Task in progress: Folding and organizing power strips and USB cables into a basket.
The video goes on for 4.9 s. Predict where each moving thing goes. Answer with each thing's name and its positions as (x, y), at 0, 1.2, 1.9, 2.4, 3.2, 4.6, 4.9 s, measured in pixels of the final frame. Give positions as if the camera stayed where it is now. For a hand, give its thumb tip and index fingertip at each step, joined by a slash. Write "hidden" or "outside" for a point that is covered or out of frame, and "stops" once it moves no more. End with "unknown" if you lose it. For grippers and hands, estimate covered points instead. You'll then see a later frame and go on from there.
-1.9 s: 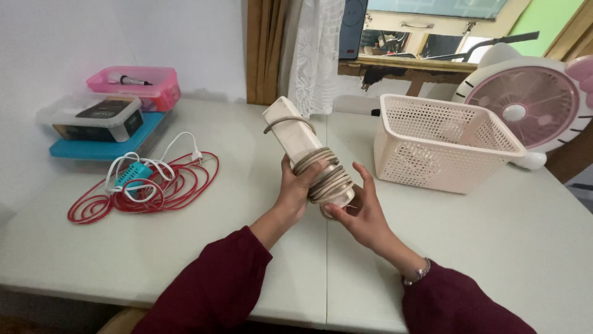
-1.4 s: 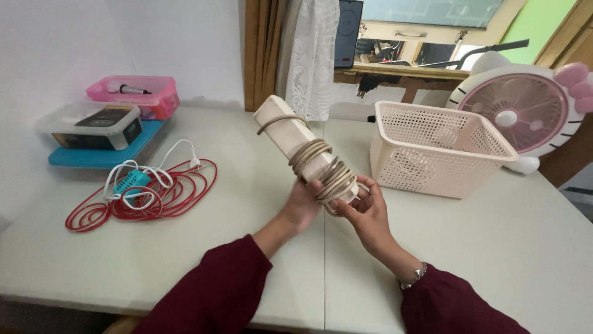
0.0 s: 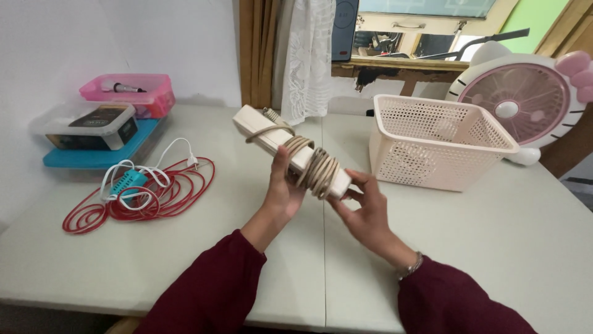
white power strip with wrapped beige cord: (293, 154) (295, 155) (305, 157) (299, 157) (298, 164) (357, 191) (361, 201)
left hand: (279, 150)/(304, 142) (335, 172)/(320, 157) (336, 193)/(337, 168) (323, 174)/(325, 162) (294, 154)/(299, 148) (364, 217)/(343, 166) (369, 211)/(344, 170)
right hand: (329, 198)/(348, 170) (337, 200)/(347, 176) (329, 215)/(348, 164) (328, 207)/(349, 166) (328, 204)/(346, 167) (389, 175)/(396, 156) (383, 163)/(403, 142)

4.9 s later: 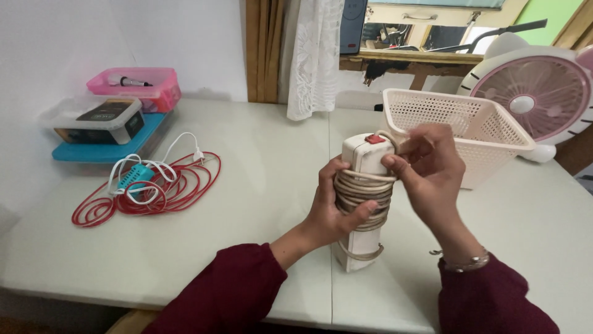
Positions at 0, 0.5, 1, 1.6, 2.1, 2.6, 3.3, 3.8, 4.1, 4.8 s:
white power strip with wrapped beige cord: (363, 198) (366, 187) (360, 189) (368, 187) (376, 184) (371, 181) (365, 167) (372, 172) (386, 177) (383, 175)
left hand: (372, 207)/(347, 166) (377, 209)/(353, 176) (372, 217)/(331, 158) (377, 229)/(341, 162) (377, 234)/(348, 174) (358, 205)/(345, 168) (328, 178)/(300, 136) (326, 175)/(321, 162) (335, 178)/(335, 170) (351, 225)/(363, 190)
right hand: (386, 159)/(407, 137) (376, 174)/(400, 157) (393, 189)/(411, 138) (377, 217)/(363, 181) (389, 209)/(375, 179) (407, 173)/(396, 148) (415, 169)/(398, 151) (426, 154)/(397, 146) (417, 156)/(396, 148) (414, 165)/(386, 152)

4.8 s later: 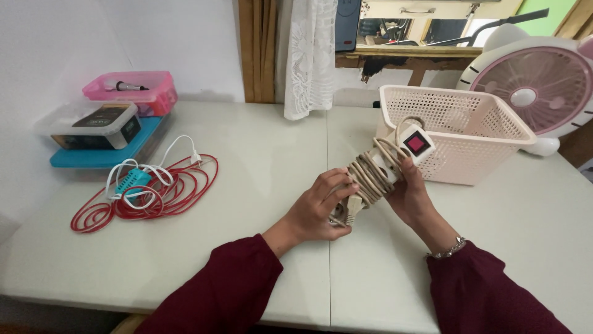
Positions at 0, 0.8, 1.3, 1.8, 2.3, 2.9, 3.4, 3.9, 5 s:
white power strip with wrapped beige cord: (378, 172) (487, 134) (563, 121) outside (485, 133) (440, 165) (439, 166) (436, 167) (450, 127)
pale pink perforated basket: (452, 134) (452, 134) (452, 134) (405, 150) (391, 184) (384, 182) (384, 183) (383, 182) (386, 168)
left hand: (347, 224)/(358, 188) (361, 219)/(347, 166) (392, 167)/(408, 121) (341, 153)/(327, 146) (318, 170)/(305, 159) (314, 167)/(302, 159) (316, 164)/(304, 158) (315, 164)/(305, 158) (344, 197)/(310, 163)
right hand: (409, 161)/(382, 148) (524, 119)/(483, 100) (586, 120)/(546, 92) outside/(579, 94) (451, 130)/(480, 105) (431, 156)/(453, 121) (439, 160)/(459, 123) (433, 180)/(462, 124) (511, 119)/(482, 131)

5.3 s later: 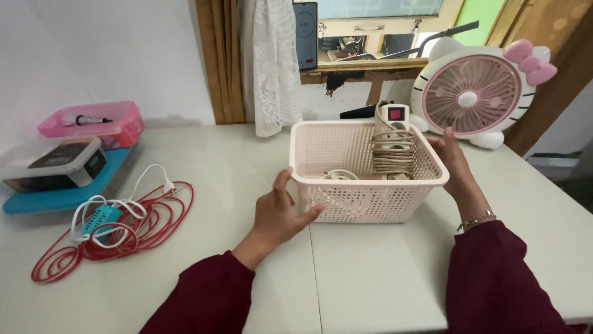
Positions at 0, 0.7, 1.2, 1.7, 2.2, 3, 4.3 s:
pale pink perforated basket: (365, 172) (366, 171) (377, 163) (378, 161) (378, 165) (384, 169) (376, 141)
teal USB charging hub with white cord: (102, 221) (102, 221) (102, 221) (102, 221) (102, 221) (102, 221) (175, 201)
loosely coiled red cable: (124, 234) (124, 234) (124, 234) (124, 234) (124, 234) (124, 234) (185, 209)
left hand: (321, 210)/(288, 170) (292, 187)/(297, 177) (317, 208)/(316, 178) (332, 228)/(329, 188) (322, 205)/(315, 181) (329, 211)/(323, 178) (187, 196)/(156, 179)
right hand: (450, 127)/(419, 140) (436, 135)/(408, 139) (463, 130)/(419, 131) (428, 153)/(424, 148) (423, 151)/(421, 165) (332, 204)/(348, 174) (367, 190)/(369, 148)

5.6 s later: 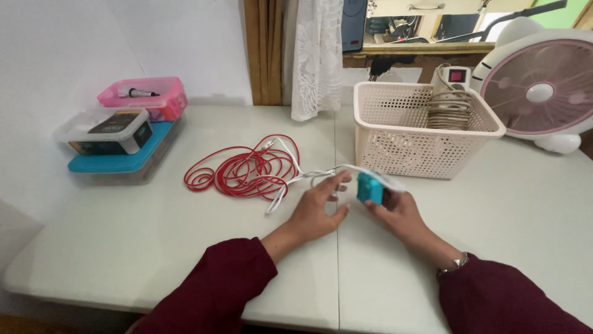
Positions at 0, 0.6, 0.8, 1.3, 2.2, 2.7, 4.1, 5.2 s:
teal USB charging hub with white cord: (370, 188) (425, 173) (436, 171) (398, 191) (365, 213) (363, 208) (358, 225) (374, 208)
loosely coiled red cable: (246, 170) (243, 169) (235, 170) (231, 172) stops
left hand: (348, 205)/(348, 169) (322, 186)/(299, 146) (290, 170)/(269, 149) (336, 207)/(340, 179) (348, 197)/(338, 183) (336, 195)/(334, 170) (310, 168)/(322, 169) (360, 220)/(352, 206)
right hand: (368, 204)/(369, 191) (420, 179)/(425, 159) (431, 176)/(439, 160) (404, 200)/(388, 184) (359, 231)/(358, 190) (359, 222)/(364, 187) (353, 245)/(348, 206) (411, 166)/(399, 178)

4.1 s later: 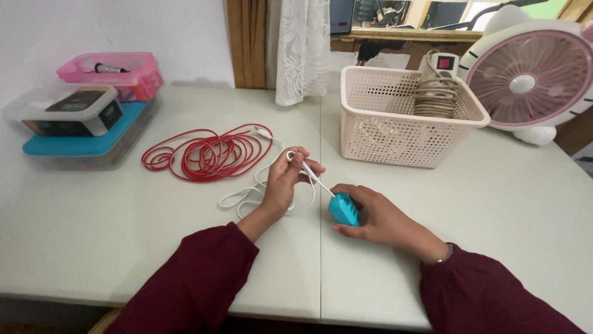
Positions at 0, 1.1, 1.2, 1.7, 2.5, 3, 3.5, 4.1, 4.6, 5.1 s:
teal USB charging hub with white cord: (344, 210) (361, 192) (372, 191) (364, 188) (367, 191) (381, 188) (373, 180) (394, 188) (367, 190) (383, 189)
left hand: (295, 152)/(307, 153) (344, 205)/(337, 192) (337, 194)/(328, 189) (349, 201)/(341, 199) (356, 211)/(350, 202) (349, 207)/(342, 206) (318, 199)/(329, 190) (355, 195)/(355, 189) (352, 192)/(349, 186) (349, 217)/(358, 219)
right hand: (337, 231)/(333, 191) (398, 151)/(385, 163) (406, 146)/(394, 158) (370, 182)/(357, 181) (356, 193)/(354, 215) (363, 214)/(347, 206) (375, 174)/(374, 183) (354, 199)/(349, 196) (363, 189)/(357, 192) (422, 140)/(408, 148)

